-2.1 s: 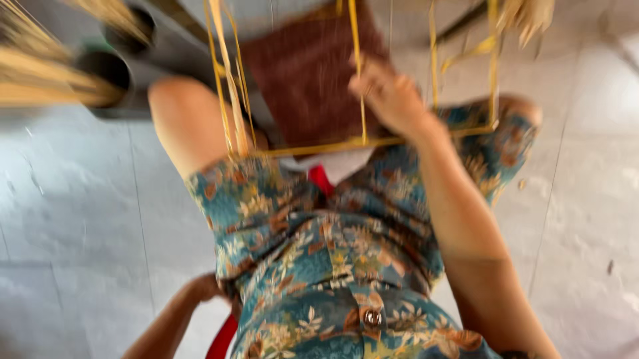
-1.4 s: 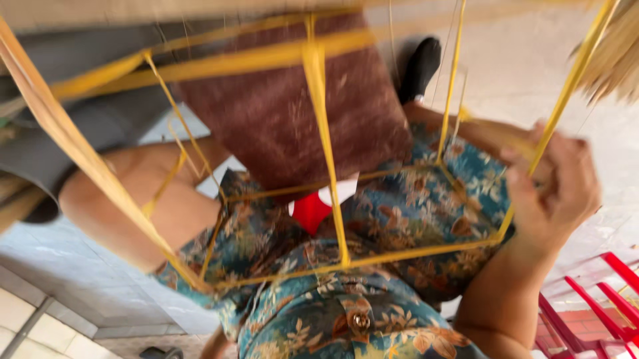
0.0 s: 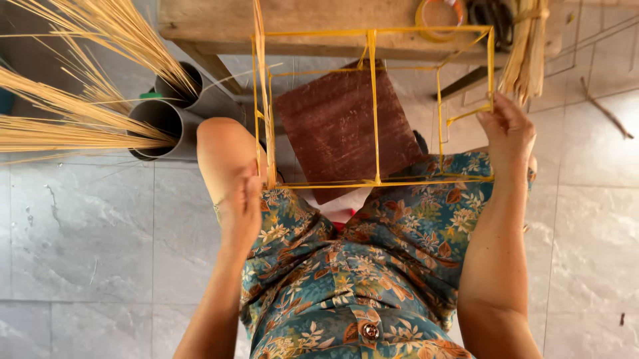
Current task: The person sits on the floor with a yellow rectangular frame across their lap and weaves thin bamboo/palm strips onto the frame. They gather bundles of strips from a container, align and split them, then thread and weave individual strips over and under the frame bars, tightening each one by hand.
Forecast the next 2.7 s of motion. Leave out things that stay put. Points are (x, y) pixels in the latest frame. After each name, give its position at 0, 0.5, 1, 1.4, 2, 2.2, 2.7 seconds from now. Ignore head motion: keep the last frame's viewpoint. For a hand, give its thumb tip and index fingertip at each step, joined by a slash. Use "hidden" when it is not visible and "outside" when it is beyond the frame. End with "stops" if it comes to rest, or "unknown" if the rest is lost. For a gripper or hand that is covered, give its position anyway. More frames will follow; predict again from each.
yellow rectangular wire frame: (373, 112) (375, 114) (375, 111) (393, 104) (398, 101) (398, 102) (378, 112)
thick bundle of bamboo strips: (80, 130) (80, 130) (80, 130) (80, 130) (97, 130) (113, 114) (134, 112)
left hand: (254, 179)/(258, 167) (264, 183)/(275, 170) (275, 175)/(273, 156) (269, 173)/(262, 159) (146, 142)/(130, 146) (167, 132)/(149, 134) (170, 124)/(163, 117)
right hand: (479, 114)/(492, 94) (480, 123)/(490, 104) (484, 119)/(491, 104) (490, 115)/(488, 109) (481, 132)/(491, 118) (482, 132)/(490, 118) (415, 119)/(414, 113)

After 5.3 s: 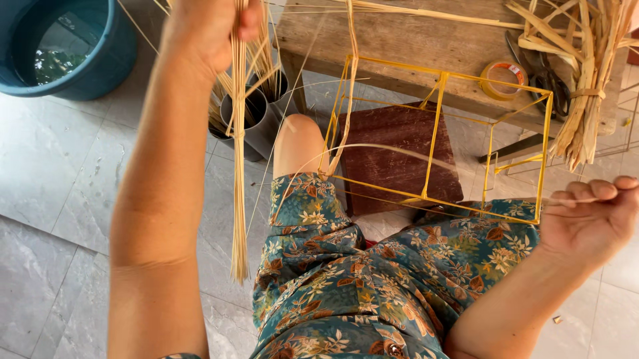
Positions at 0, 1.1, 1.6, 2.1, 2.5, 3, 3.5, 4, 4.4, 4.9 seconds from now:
thick bundle of bamboo strips: hidden (209, 89) (187, 128) (425, 214) (437, 193) (435, 177) (461, 189) (447, 182) stops
thin bundle of bamboo strips: (479, 189) (504, 202) (500, 196) (568, 237) (472, 193) (516, 219) (505, 214) (504, 216) (503, 213) (503, 206)
right hand: (628, 202)/(617, 203) outside/(633, 221) outside outside (431, 198)/(415, 175) (560, 197)/(537, 188) (460, 192)/(458, 189) (478, 193)/(466, 191) (470, 193)/(455, 188) (477, 200)/(463, 190)

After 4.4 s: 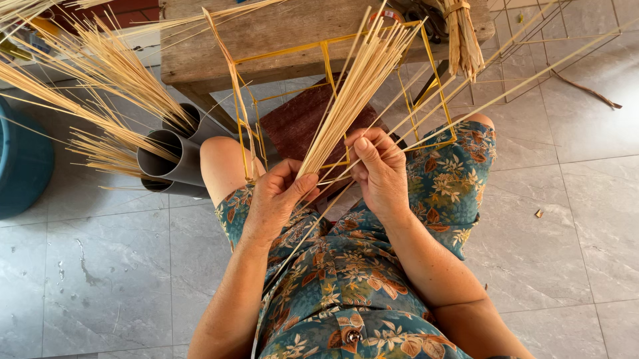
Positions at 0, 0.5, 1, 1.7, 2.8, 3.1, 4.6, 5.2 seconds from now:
thin bundle of bamboo strips: (399, 145) (392, 138) (393, 139) (392, 139) (390, 137) stops

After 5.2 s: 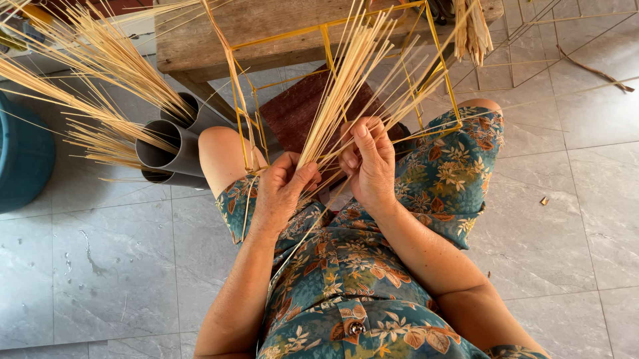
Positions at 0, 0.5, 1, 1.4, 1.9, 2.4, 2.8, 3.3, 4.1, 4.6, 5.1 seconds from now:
right hand: (364, 128)/(361, 133) (357, 133)/(353, 128) (357, 131)/(353, 135) (358, 130)/(352, 126) (351, 132)/(348, 136) (351, 132)/(350, 133) (348, 134)/(349, 136) (349, 134)/(345, 130) (348, 135)/(343, 130) (352, 133)/(348, 138) (344, 138)/(345, 138)

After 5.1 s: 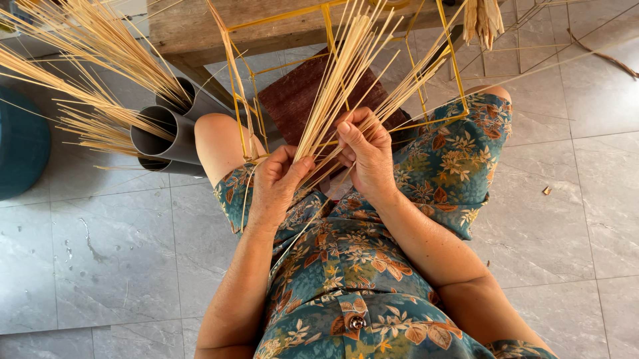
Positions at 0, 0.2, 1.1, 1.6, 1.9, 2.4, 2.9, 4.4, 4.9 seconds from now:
thick bundle of bamboo strips: (315, 128) (312, 127) (314, 127) (312, 127) (316, 129) (307, 127) (343, 135) (13, 160) (66, 126)
thin bundle of bamboo strips: (385, 109) (381, 106) (385, 109) (378, 107) (379, 109) (373, 110) (389, 117) hidden hidden
left hand: (308, 159)/(309, 159) (305, 158)/(307, 157) (310, 159)/(308, 156) (307, 159)/(304, 158) (312, 163)/(309, 159) (304, 158)/(301, 158) (323, 161)/(314, 162) outside unknown
right hand: (346, 125)/(347, 126) (349, 124)/(348, 124) (345, 125)/(348, 128) (346, 124)/(343, 122) (342, 127)/(344, 126) (352, 122)/(343, 122) (394, 97)/(374, 124) unknown

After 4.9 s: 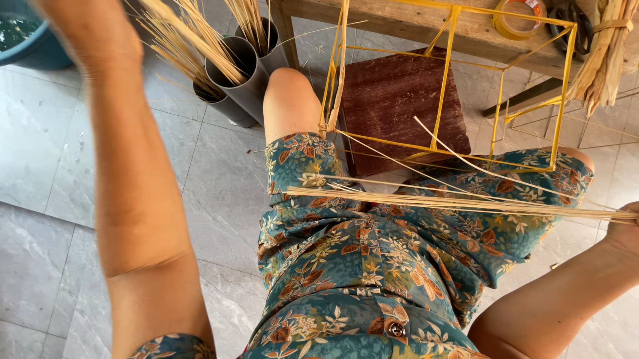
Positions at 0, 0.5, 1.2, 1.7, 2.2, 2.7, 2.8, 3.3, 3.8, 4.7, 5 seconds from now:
thick bundle of bamboo strips: (157, 25) (211, 15) stops
thin bundle of bamboo strips: hidden hidden (478, 74) (459, 19) (506, 36) (461, 51) (451, 51) (448, 29) (517, 48) (580, 10) (580, 25)

